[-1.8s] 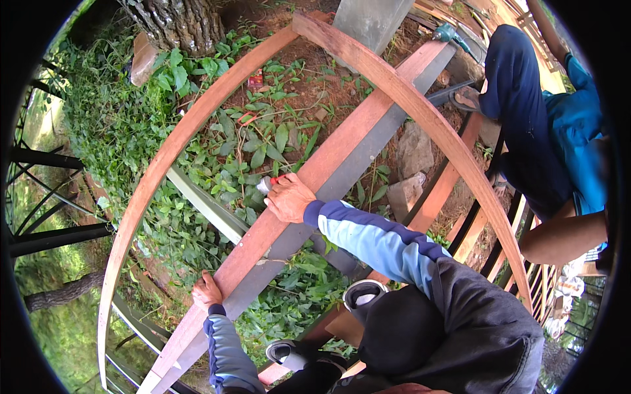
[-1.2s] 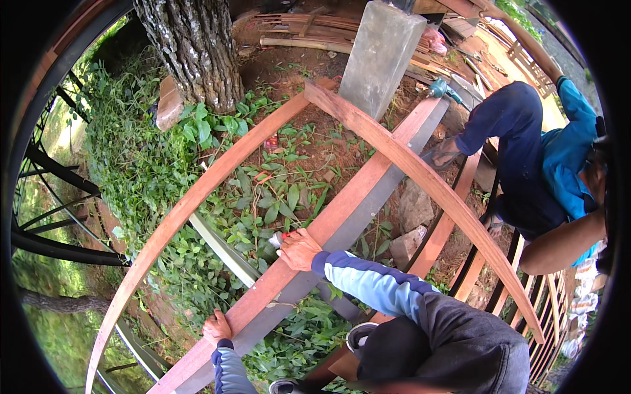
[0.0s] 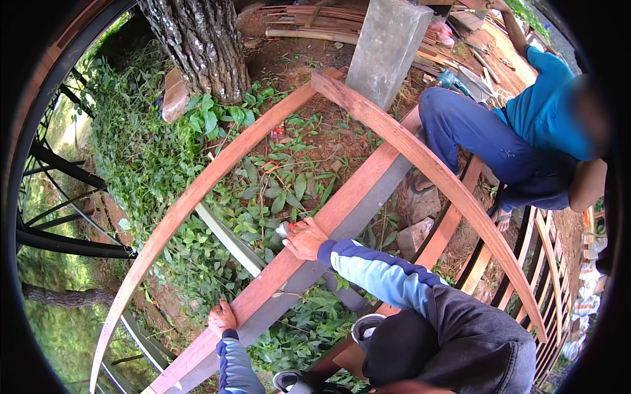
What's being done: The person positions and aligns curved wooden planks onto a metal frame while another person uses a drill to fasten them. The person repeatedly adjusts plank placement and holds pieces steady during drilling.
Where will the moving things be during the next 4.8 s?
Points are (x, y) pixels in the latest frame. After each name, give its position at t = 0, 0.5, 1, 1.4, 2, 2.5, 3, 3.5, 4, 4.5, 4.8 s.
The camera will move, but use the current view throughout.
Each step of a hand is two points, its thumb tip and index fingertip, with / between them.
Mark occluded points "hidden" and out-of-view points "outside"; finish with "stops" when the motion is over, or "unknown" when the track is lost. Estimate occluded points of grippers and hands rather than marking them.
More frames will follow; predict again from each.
right hand: (286, 243)/(295, 241) (287, 243)/(295, 241) (287, 242)/(296, 240) (288, 241)/(296, 236) (290, 242)/(293, 234) (292, 268)/(283, 252) (287, 269)/(278, 252) (283, 276)/(277, 253) stops

